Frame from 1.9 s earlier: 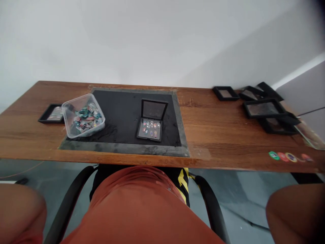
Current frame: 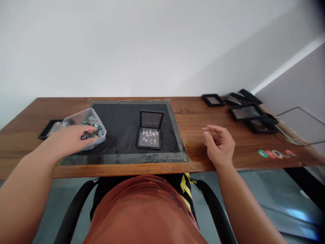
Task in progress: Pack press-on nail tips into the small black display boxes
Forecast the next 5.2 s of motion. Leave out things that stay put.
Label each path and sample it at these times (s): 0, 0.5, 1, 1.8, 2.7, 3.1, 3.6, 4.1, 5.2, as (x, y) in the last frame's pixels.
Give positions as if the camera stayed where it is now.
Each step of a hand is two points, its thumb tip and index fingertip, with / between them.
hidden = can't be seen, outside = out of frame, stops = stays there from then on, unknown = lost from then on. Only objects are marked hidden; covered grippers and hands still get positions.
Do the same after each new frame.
decorated press-on nail tip: hidden hidden (138, 124) (156, 133) (160, 135) (160, 133) (159, 131) (160, 135) (166, 145)
right hand: (202, 133)/(204, 127) (196, 135)/(196, 130) (192, 137)/(194, 131) (172, 140)/(175, 136) (162, 142)/(164, 137) (162, 142)/(164, 137) (162, 144)/(164, 138) (169, 145)/(172, 139) (161, 147)/(162, 143)

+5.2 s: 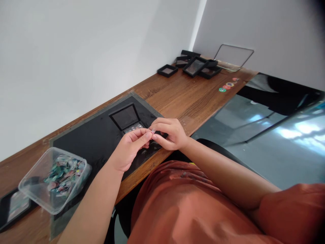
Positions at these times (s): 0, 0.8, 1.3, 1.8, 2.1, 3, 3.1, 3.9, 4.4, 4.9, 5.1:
decorated press-on nail tip: (153, 132) (153, 131) (156, 133) (160, 136) (159, 136) (158, 136) stops
left hand: (154, 133)/(154, 137) (154, 133)/(152, 138) (156, 135)/(155, 140) (159, 137)/(157, 143) (159, 138)/(156, 144) (159, 139)/(157, 145) (160, 139)/(156, 146) (161, 139)/(157, 146) (159, 137)/(158, 142) stops
right hand: (150, 137)/(149, 134) (160, 137)/(159, 121) (154, 141)/(157, 126) (159, 142)/(154, 130) (160, 139)/(153, 136) (159, 140)/(152, 136) (159, 139)/(152, 137) (159, 139)/(151, 136) (156, 143)/(153, 133) stops

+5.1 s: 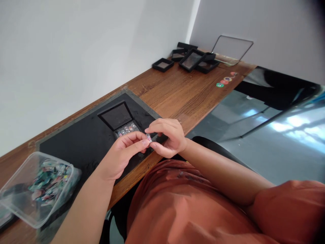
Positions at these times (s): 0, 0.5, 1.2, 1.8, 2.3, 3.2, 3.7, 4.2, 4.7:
decorated press-on nail tip: (149, 138) (150, 139) (152, 143) (150, 143) (145, 141) (148, 144) stops
left hand: (151, 140)/(149, 145) (152, 142)/(149, 147) (154, 143)/(151, 149) (150, 142)/(150, 147) (151, 143)/(146, 147) (155, 153)/(148, 150) (150, 146)/(147, 150) (151, 146)/(152, 150) (147, 147)/(147, 150)
right hand: (149, 145)/(146, 134) (153, 141)/(147, 137) (156, 142)/(146, 139) (148, 152)/(145, 138) (145, 147)/(143, 137) (145, 151)/(143, 138) (145, 148)/(143, 138) (143, 150)/(141, 139) (142, 153)/(141, 139)

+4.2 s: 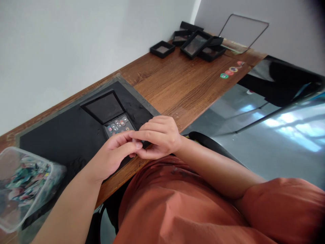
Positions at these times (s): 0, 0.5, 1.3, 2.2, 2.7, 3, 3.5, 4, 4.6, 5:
decorated press-on nail tip: (135, 142) (136, 144) (135, 144) (137, 143) (137, 143) (137, 144) (137, 144) (131, 115) (131, 128) (131, 130)
left hand: (142, 144)/(143, 148) (137, 145)/(137, 148) (138, 147)/(137, 150) (135, 140)/(134, 144) (134, 136)/(134, 146) (136, 137)/(135, 147) (138, 141)/(136, 150) (98, 123)/(96, 131) (81, 111)/(78, 119) (75, 110)/(79, 119)
right hand: (133, 149)/(130, 136) (131, 152)/(130, 136) (133, 148)/(129, 136) (135, 148)/(129, 132) (136, 147)/(130, 136) (137, 147)/(131, 137) (137, 149)/(130, 139) (133, 120)/(128, 112) (134, 131)/(130, 127) (134, 132)/(129, 127)

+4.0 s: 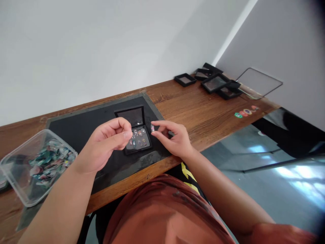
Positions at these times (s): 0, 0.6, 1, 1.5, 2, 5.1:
decorated press-on nail tip: (152, 128) (147, 139) (147, 140) (147, 141) (147, 142) (151, 144)
left hand: (134, 131)/(128, 136) (117, 116)/(113, 122) (114, 114)/(113, 122) (121, 120)/(109, 110) (124, 121)/(116, 109) unknown
right hand: (153, 133)/(150, 125) (149, 143)/(146, 138) (149, 143)/(145, 138) (148, 141)/(145, 135) (147, 146)/(144, 140) (145, 160)/(143, 135)

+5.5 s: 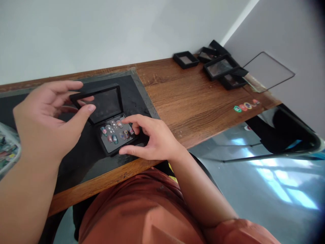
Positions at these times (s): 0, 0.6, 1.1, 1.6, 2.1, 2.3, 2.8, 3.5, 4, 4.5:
small black hinged display box with nail tips: (113, 126) (115, 127) (115, 127) (112, 130) (112, 133) (112, 135) (117, 134) (127, 137) (131, 139) (134, 141)
left hand: (96, 106)/(82, 83) (100, 109)/(95, 93) (102, 109)/(96, 94) (101, 110)/(97, 101) (103, 111)/(98, 102) (102, 111)/(98, 103) (107, 120)/(106, 120) (121, 157)/(119, 145) (122, 168)/(125, 150) (127, 166)/(129, 151)
right hand: (118, 156)/(122, 124) (146, 129)/(141, 136) (142, 134)/(141, 142) (141, 131)/(138, 141) (142, 132)/(140, 142) (142, 132)/(140, 142) (149, 126)/(142, 132) (141, 117)/(138, 118) (138, 118)/(135, 114) (133, 125)/(130, 117)

